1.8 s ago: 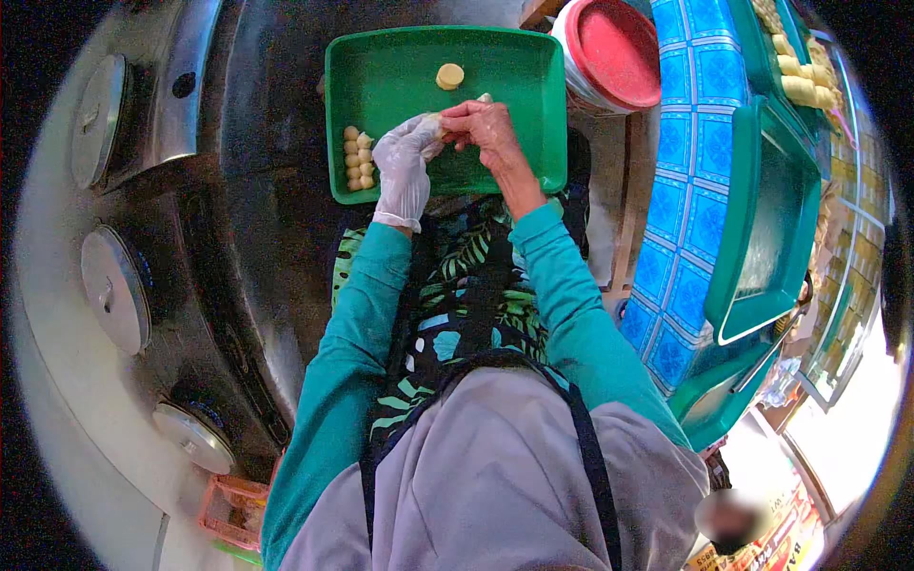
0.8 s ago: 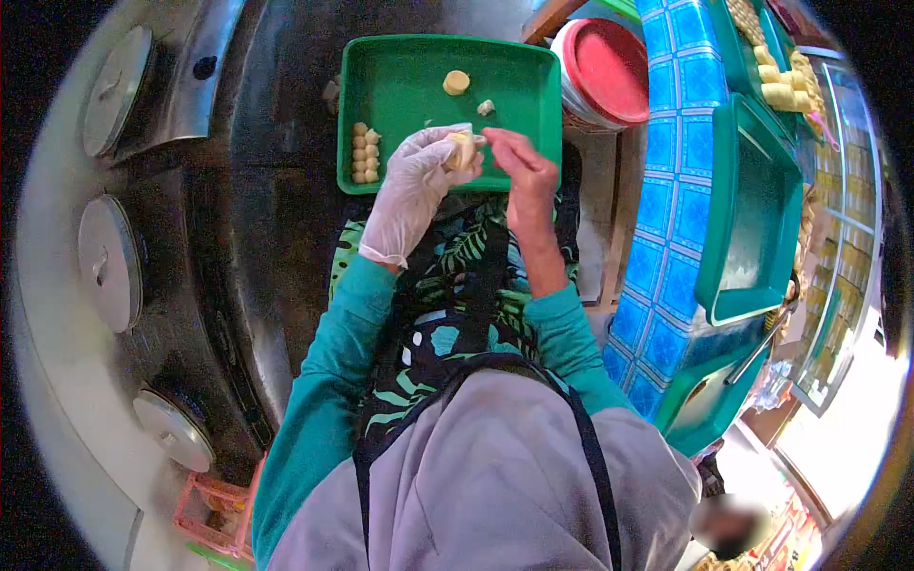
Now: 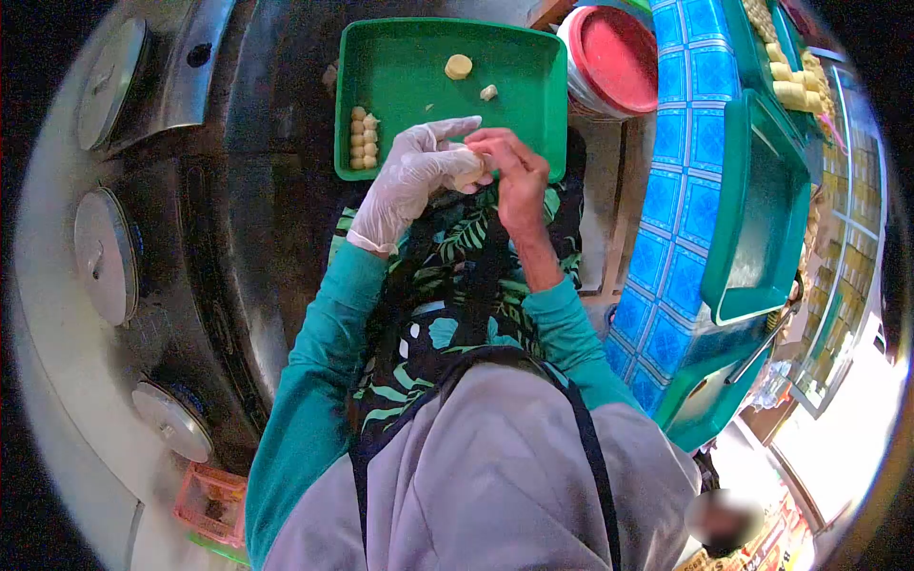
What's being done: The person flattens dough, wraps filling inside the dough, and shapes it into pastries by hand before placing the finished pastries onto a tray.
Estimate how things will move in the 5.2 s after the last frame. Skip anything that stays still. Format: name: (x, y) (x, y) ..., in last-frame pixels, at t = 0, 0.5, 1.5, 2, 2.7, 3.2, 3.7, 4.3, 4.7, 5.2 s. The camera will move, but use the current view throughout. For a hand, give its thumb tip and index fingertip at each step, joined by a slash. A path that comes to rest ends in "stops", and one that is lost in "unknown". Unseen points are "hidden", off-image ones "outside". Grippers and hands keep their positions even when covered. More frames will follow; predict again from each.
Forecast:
round filled pastry: (470, 164) (473, 166) (465, 161) (458, 177) (445, 150) (433, 126) (449, 142) (451, 144) (465, 135) (466, 151)
left hand: (475, 156)/(480, 126) (471, 144)/(474, 129) (467, 151)/(477, 143) (459, 153)/(461, 149) (457, 151)/(447, 135) (426, 121)/(435, 111) (450, 141)/(456, 120) (436, 124)/(454, 107) (428, 115)/(459, 95) (443, 134)/(462, 115)
right hand: (489, 147)/(475, 147) (495, 164)/(479, 135) (480, 161)/(477, 144) (473, 176)/(479, 169) (472, 168)/(476, 160) (489, 90)/(491, 84) (463, 143)/(466, 132) (459, 161)/(460, 135) (526, 125)/(506, 67) (467, 171)/(484, 124)

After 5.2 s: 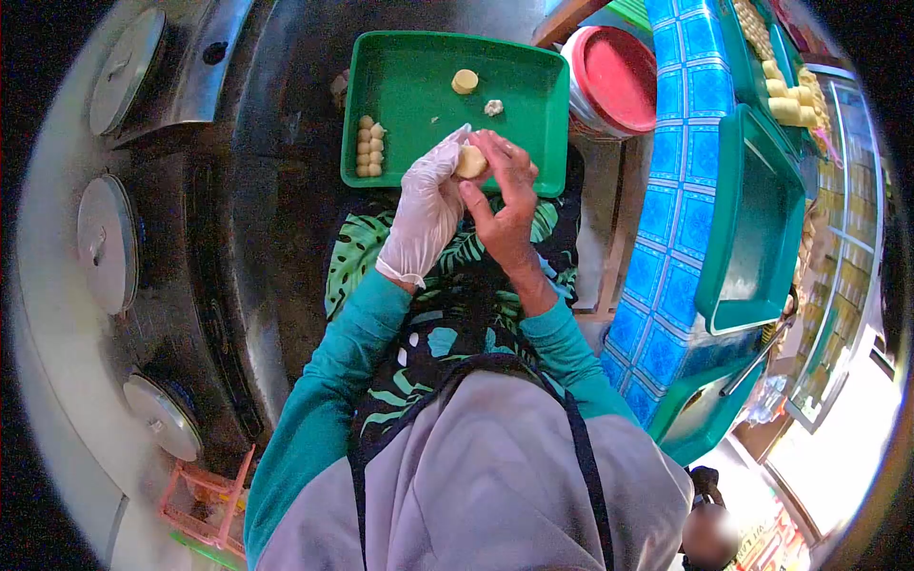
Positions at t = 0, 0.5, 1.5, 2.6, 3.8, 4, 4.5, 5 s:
round filled pastry: (470, 161) (463, 163) (478, 171) (509, 162) (503, 162) (504, 162) (494, 201) (754, 188)
left hand: (449, 144)/(468, 127) (472, 158)/(475, 135) (459, 148)/(483, 144) (477, 150)/(506, 139) (487, 157)/(499, 140) (493, 159)/(499, 141) (488, 181)/(491, 187) (351, 109)/(398, 108)
right hand: (470, 180)/(489, 135) (471, 196)/(502, 143) (467, 193)/(499, 131) (495, 171)/(533, 123) (491, 178)/(542, 136) (510, 175)/(542, 146) (503, 197)/(498, 185) (759, 186)/(776, 180)

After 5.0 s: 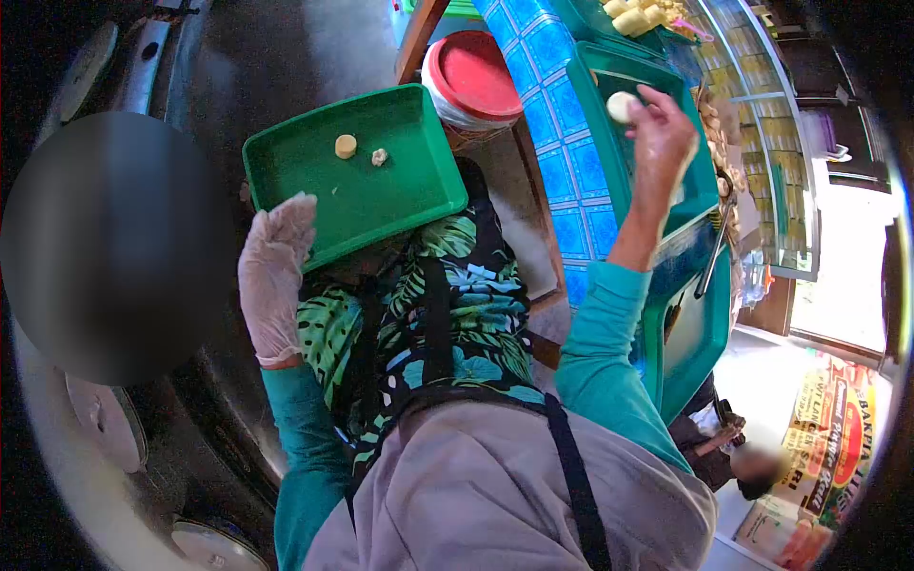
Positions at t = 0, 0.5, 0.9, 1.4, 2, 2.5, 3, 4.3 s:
small pale dough piece: (278, 218) (278, 218) (278, 218) (279, 230) (332, 177) (349, 199) (344, 201) hidden
left hand: (258, 215)/(294, 197) (260, 246)/(290, 229) (250, 257)/(274, 240) (239, 278)/(258, 260) (327, 228)/(322, 218) (344, 227)/(328, 198) (350, 246)/(338, 224) (346, 247)/(341, 238)
right hand: (626, 102)/(639, 89) (618, 96)/(629, 68) (407, 128)/(397, 102) (279, 222)/(277, 213) (332, 178)/(333, 177) (366, 200)/(357, 196) (346, 196)/(337, 200) (305, 182)/(273, 177)

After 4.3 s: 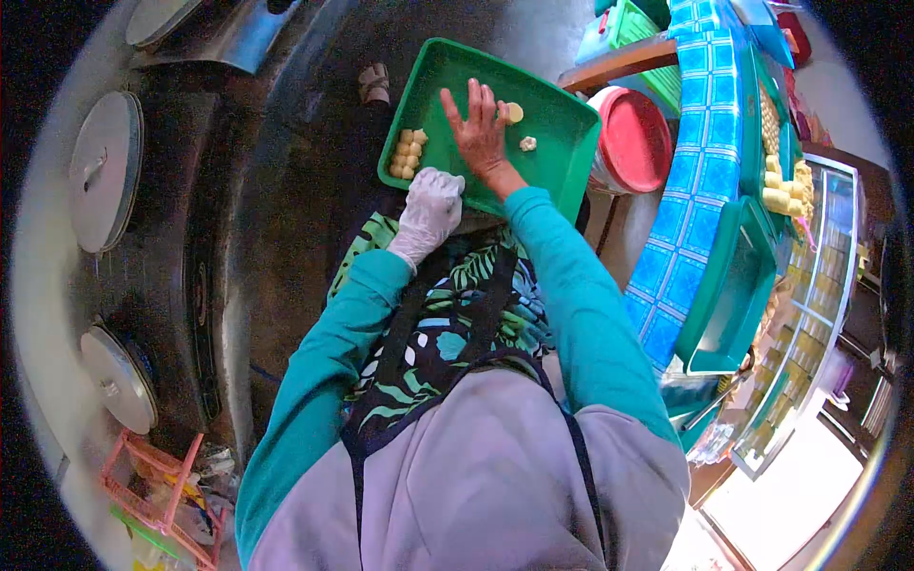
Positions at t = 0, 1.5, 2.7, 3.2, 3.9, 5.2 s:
yellow filling disc: (514, 113) (514, 113) (514, 113) (514, 113) (517, 111) (484, 155)
left hand: (457, 195)/(461, 185) (483, 193)/(480, 159) (486, 189)/(487, 151) (499, 188)/(492, 151) (479, 162)/(485, 134) (473, 136)/(482, 144)
right hand: (462, 114)/(444, 88) (506, 177)/(489, 160) (511, 173)/(498, 150) (518, 164)/(505, 144) (516, 110)/(525, 90) (483, 156)/(482, 144)

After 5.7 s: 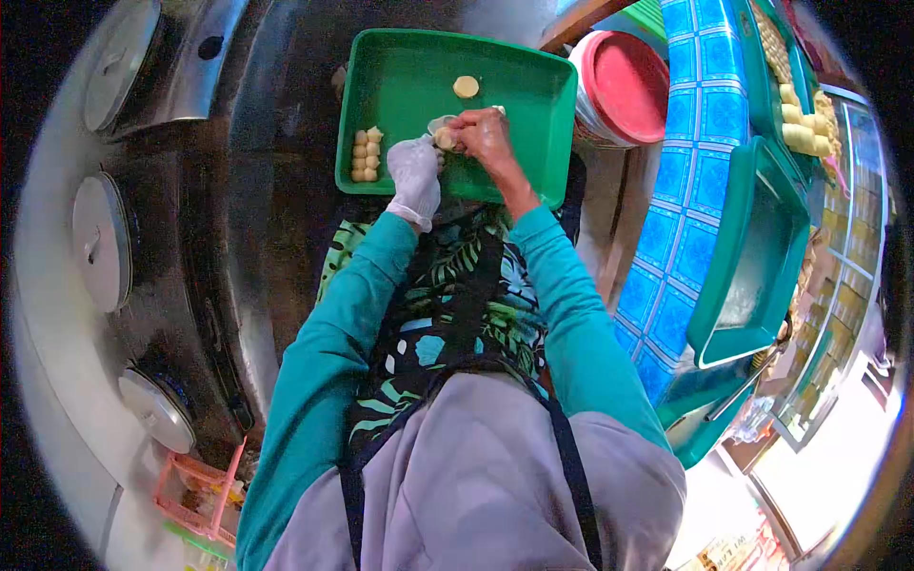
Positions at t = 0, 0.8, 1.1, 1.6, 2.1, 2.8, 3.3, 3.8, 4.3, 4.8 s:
small pale dough piece: (444, 133) (455, 145) (440, 143) (469, 183) (463, 201) (470, 188) (475, 188) (472, 193) (488, 190) (489, 199)
yellow filling disc: (446, 138) (452, 142) (458, 154) (468, 176) (467, 181) (467, 188) (473, 183) (469, 191) (486, 187) hidden
left hand: (431, 144)/(438, 149) (445, 129)/(458, 124) (441, 135)/(439, 121) (458, 166)/(469, 155) (476, 183)/(480, 154) (472, 164)/(476, 150) (472, 166)/(484, 162) (476, 168)/(487, 156) (473, 169)/(489, 158) (488, 183)/(490, 177)
right hand: (452, 132)/(451, 125) (468, 122)/(459, 121) (453, 142)/(455, 134) (488, 169)/(483, 150) (489, 184)/(476, 167) (487, 172)/(481, 165) (492, 172)/(485, 163) (499, 161)/(485, 161) (502, 184)/(499, 171) (500, 191)/(506, 187)

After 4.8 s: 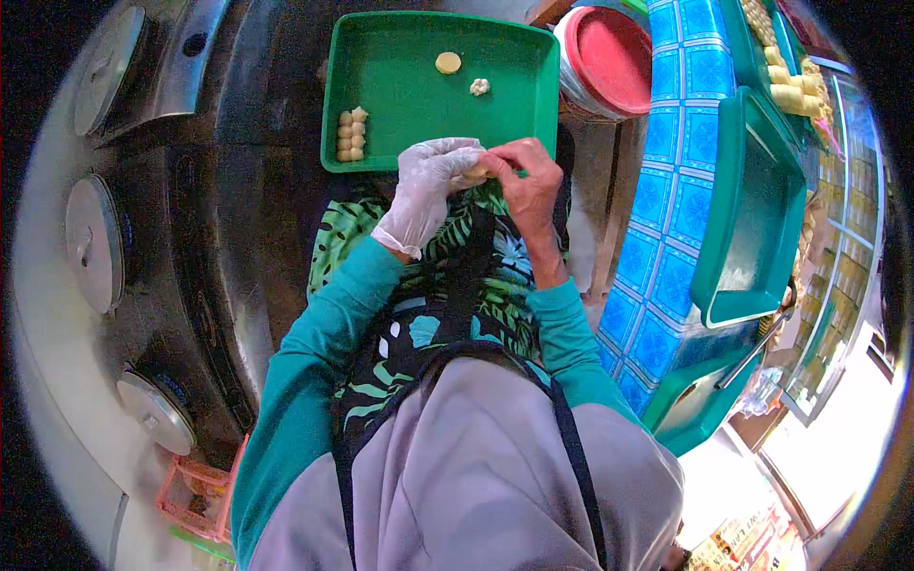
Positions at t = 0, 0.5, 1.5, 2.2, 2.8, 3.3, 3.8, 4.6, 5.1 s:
small pale dough piece: (476, 167) (478, 159) (475, 165) (469, 147) (435, 129) (459, 136) (464, 151) (476, 127) (467, 149)
left hand: (473, 150)/(475, 145) (468, 145)/(477, 138) (478, 153)/(481, 142) (472, 145)/(471, 129) (423, 123)/(435, 110) (454, 131)/(465, 116) (462, 137)/(475, 124) (462, 114)/(477, 93) (470, 130)/(480, 118)
right hand: (486, 158)/(492, 154) (488, 173)/(499, 151) (490, 164)/(491, 150) (488, 147)/(493, 148) (486, 89)/(487, 85) (486, 151)/(487, 122) (472, 173)/(493, 123) (505, 163)/(549, 106) (492, 172)/(531, 120)

